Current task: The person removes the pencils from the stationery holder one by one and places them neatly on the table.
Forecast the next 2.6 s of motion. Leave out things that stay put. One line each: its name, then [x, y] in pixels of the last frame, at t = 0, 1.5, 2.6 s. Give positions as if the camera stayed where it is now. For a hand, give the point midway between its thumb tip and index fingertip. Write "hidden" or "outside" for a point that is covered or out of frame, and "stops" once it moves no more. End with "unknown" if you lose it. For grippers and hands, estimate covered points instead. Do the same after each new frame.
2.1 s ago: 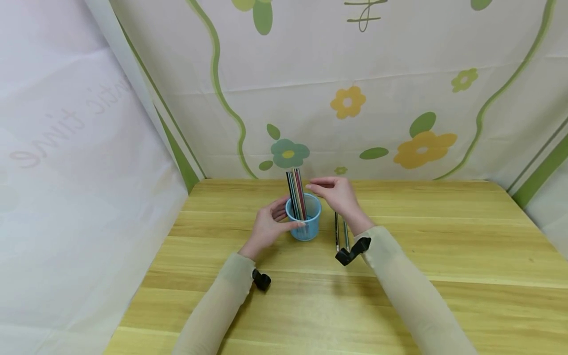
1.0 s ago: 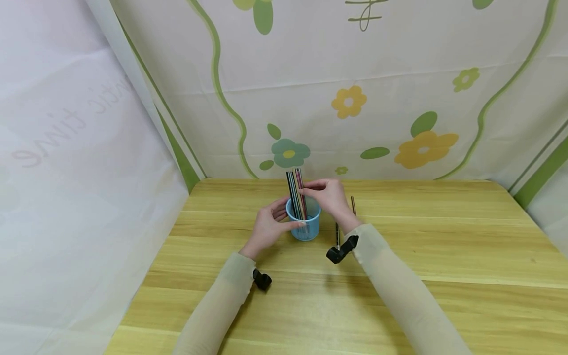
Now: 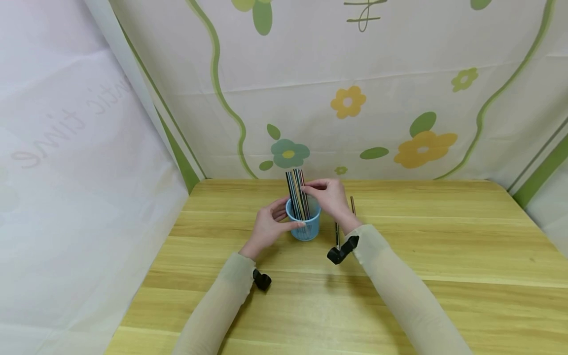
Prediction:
red striped pencil: [304, 195] [313, 182] [339, 163]
right hand: [302, 187] [314, 164] [344, 146]

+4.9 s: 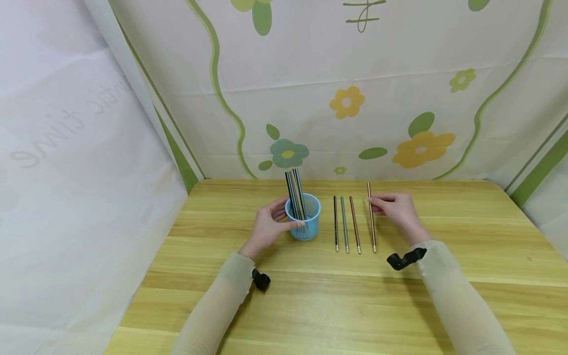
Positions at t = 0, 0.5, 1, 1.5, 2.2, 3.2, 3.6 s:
right hand: [371, 198] [368, 203] [365, 203] [364, 206] [363, 207] [364, 205] [361, 192]

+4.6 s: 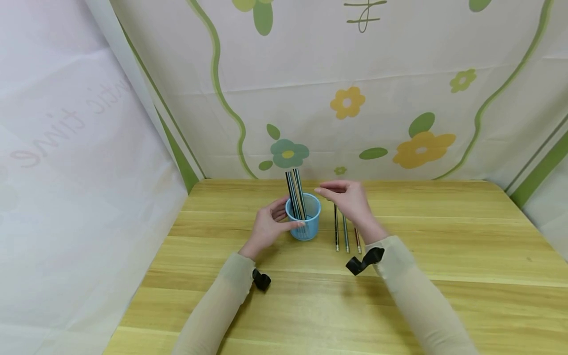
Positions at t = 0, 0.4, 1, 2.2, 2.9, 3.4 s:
yellow pencil: [298, 195] [298, 195] [299, 195] [298, 194] [305, 185] [314, 174]
right hand: [318, 188] [304, 189] [297, 189] [296, 193] [305, 177] [314, 163]

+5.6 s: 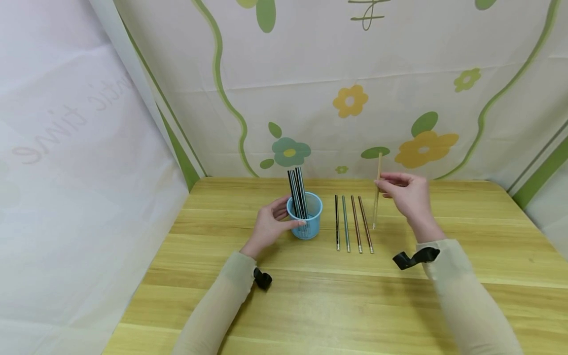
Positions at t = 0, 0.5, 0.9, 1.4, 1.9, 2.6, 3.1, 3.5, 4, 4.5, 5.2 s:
yellow pencil: [377, 190] [381, 204] [382, 216] [383, 220] [380, 221] stops
right hand: [381, 177] [385, 191] [384, 203] [383, 207] [381, 206] [380, 207] [379, 209] stops

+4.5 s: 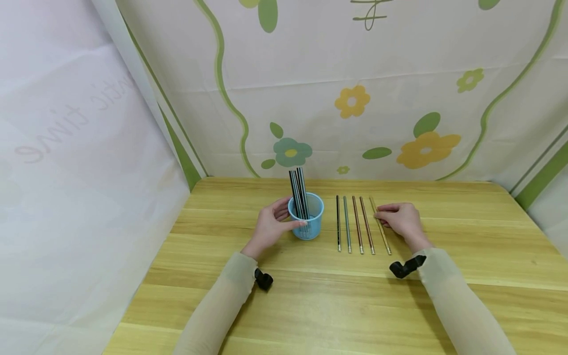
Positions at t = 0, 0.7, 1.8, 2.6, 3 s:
right hand: [379, 212] [379, 212] [381, 201] [365, 190] [348, 189]

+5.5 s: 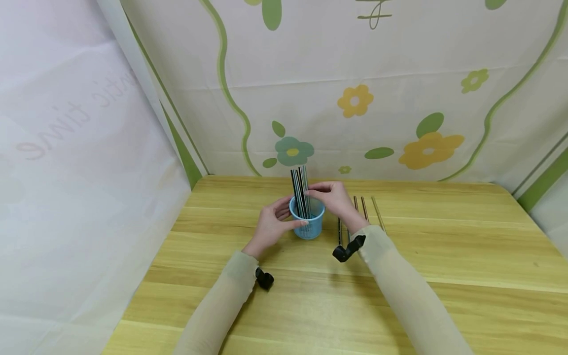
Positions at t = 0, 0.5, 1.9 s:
light blue striped pencil: [307, 193] [311, 190] [325, 177]
right hand: [306, 190] [310, 184] [326, 168]

